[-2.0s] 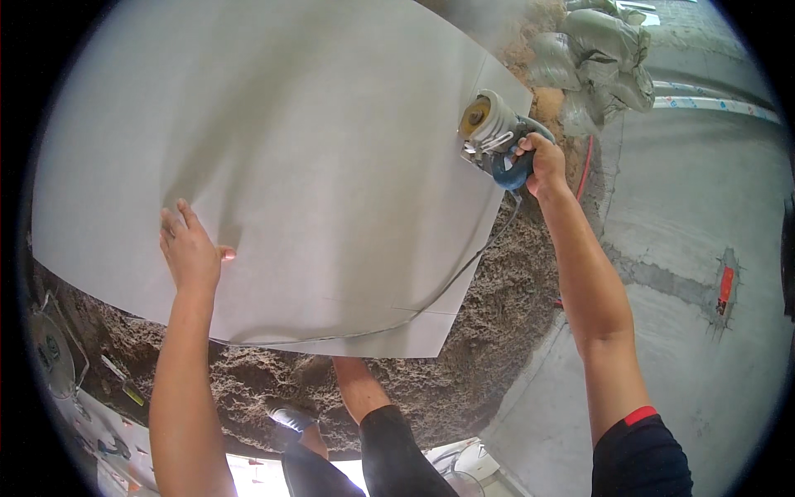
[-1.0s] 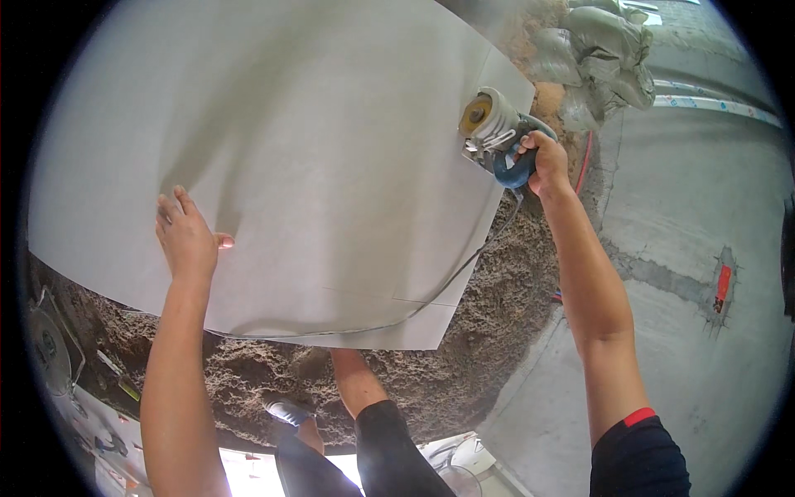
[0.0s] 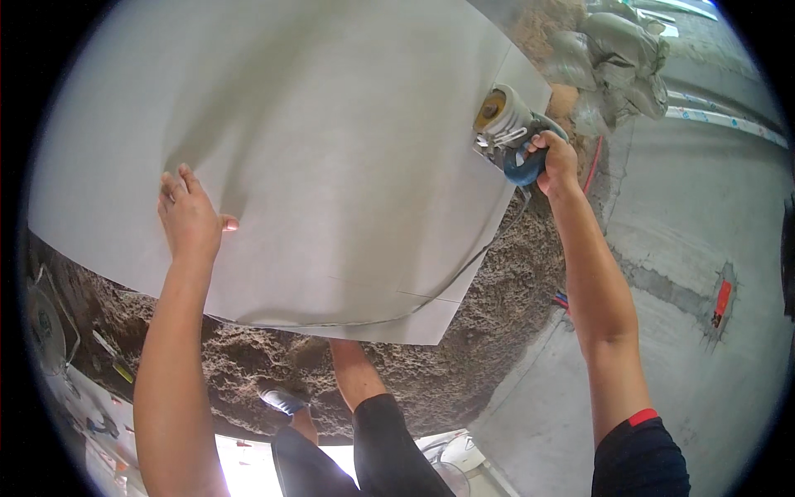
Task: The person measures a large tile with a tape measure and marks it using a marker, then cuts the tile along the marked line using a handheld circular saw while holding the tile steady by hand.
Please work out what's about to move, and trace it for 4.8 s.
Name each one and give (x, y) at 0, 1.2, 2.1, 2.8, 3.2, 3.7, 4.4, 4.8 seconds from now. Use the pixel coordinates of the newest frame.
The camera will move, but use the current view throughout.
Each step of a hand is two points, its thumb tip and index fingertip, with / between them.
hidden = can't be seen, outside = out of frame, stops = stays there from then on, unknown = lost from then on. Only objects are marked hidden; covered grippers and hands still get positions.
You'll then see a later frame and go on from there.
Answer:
handheld circular saw: (514, 133) (507, 148) (507, 155) (505, 161) (503, 165) (503, 168) (499, 178) (498, 184)
right hand: (537, 137)/(536, 135) (535, 153)/(534, 150) (534, 160)/(534, 159) (534, 168)/(533, 165) (534, 172)/(533, 168) (532, 176)/(533, 172) (530, 186)/(531, 182) (529, 190)/(529, 190)

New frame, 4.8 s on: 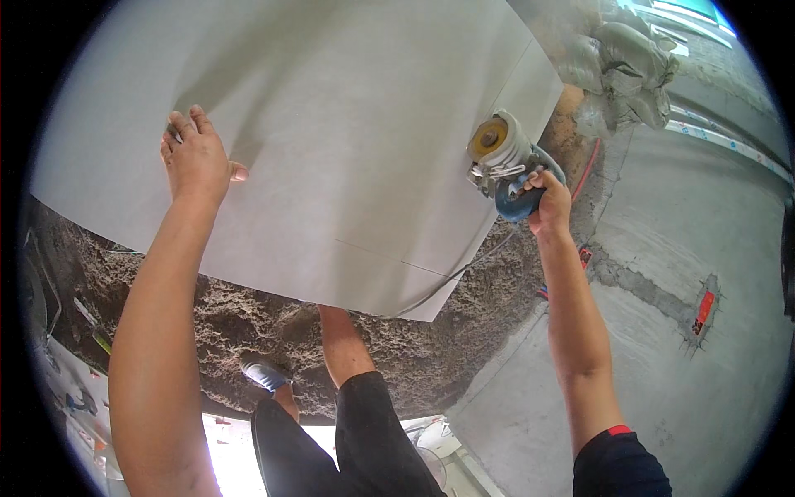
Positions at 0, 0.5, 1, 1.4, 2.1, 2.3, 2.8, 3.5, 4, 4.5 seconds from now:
handheld circular saw: (508, 164) (507, 164) (505, 167) (503, 170) (500, 177) (499, 180) (497, 185) (491, 195) stops
right hand: (537, 173)/(537, 173) (534, 175)/(534, 170) (534, 177)/(533, 174) (531, 182)/(532, 177) (528, 191)/(533, 187) (527, 195)/(531, 190) (527, 197)/(526, 191) (522, 212)/(524, 207) (520, 212)/(518, 206) (517, 211)/(516, 204)

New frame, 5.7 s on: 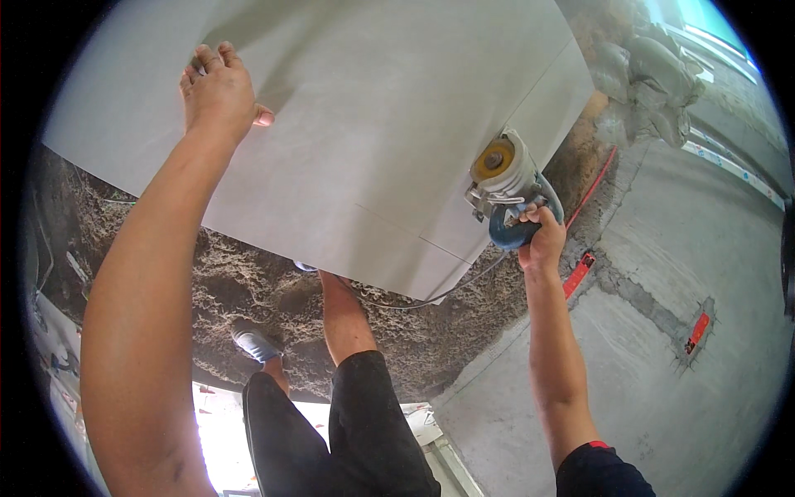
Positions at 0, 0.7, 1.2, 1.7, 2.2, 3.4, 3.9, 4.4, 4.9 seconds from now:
handheld circular saw: (508, 188) (505, 194) (502, 198) (498, 200) (495, 204) (489, 215) (485, 221) (481, 221) (480, 226)
right hand: (537, 207)/(536, 196) (533, 215)/(534, 208) (530, 223)/(534, 216) (525, 227)/(529, 218) (522, 231)/(526, 223) (514, 243)/(518, 236) (510, 247)/(514, 237) (506, 248)/(509, 240) (502, 255)/(506, 245)

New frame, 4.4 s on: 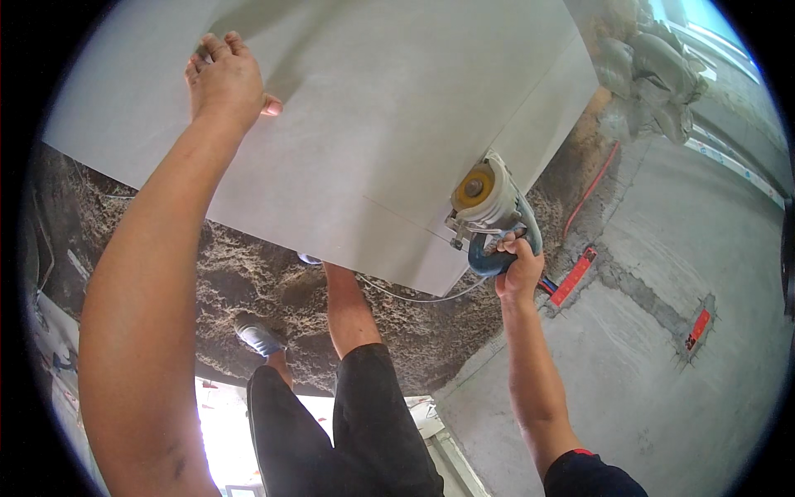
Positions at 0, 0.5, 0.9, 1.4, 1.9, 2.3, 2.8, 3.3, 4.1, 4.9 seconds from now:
handheld circular saw: (488, 214) (487, 219) (484, 223) (482, 226) (479, 228) (477, 231) (475, 234) (473, 238) stops
right hand: (513, 241)/(515, 233) (509, 247)/(513, 237) (507, 253)/(510, 247) (504, 256)/(506, 251) (499, 259)/(503, 251) (497, 262)/(501, 254) (495, 264)/(499, 256) (492, 270)/(498, 262) (489, 268)/(494, 259) (487, 269)/(492, 260)

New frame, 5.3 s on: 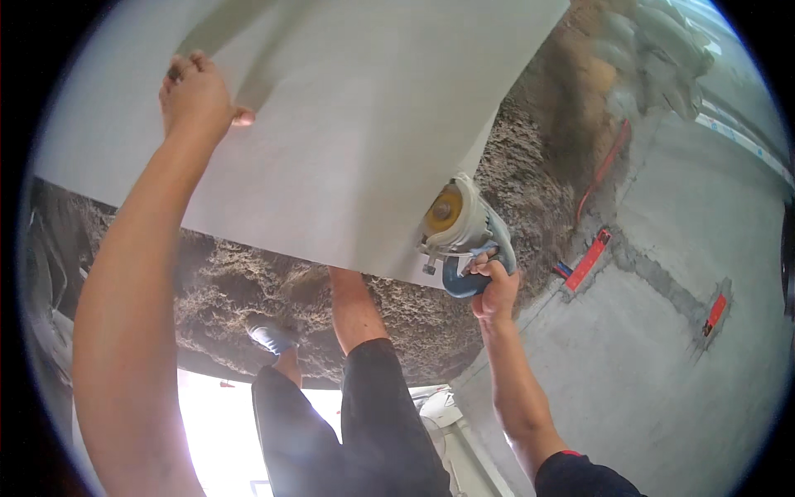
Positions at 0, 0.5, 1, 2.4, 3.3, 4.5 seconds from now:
handheld circular saw: (463, 234) (472, 232) (459, 213) (453, 218) stops
left hand: (229, 111)/(192, 53) (203, 142)/(171, 86) (190, 147)/(161, 95) (196, 148)/(166, 90) stops
right hand: (484, 263)/(492, 253) (501, 244)/(500, 242) (481, 205)/(480, 208) (472, 203)/(471, 204) (473, 199)/(473, 200) (472, 198)/(471, 197)

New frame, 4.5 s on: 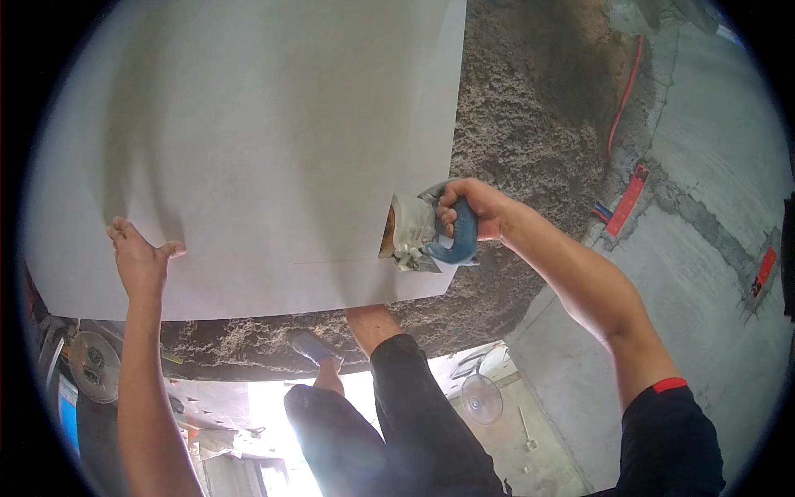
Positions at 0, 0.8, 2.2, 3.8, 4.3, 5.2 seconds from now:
handheld circular saw: (425, 229) (425, 229) (526, 310) hidden hidden hidden
saw power cord: hidden hidden (385, 352) (148, 493) hidden hidden
left hand: (169, 246)/(116, 219) (170, 248)/(117, 221) (272, 321)/(242, 306) unknown
right hand: (445, 201)/(445, 200) (446, 202)/(442, 198) (562, 323)/(557, 327) unknown

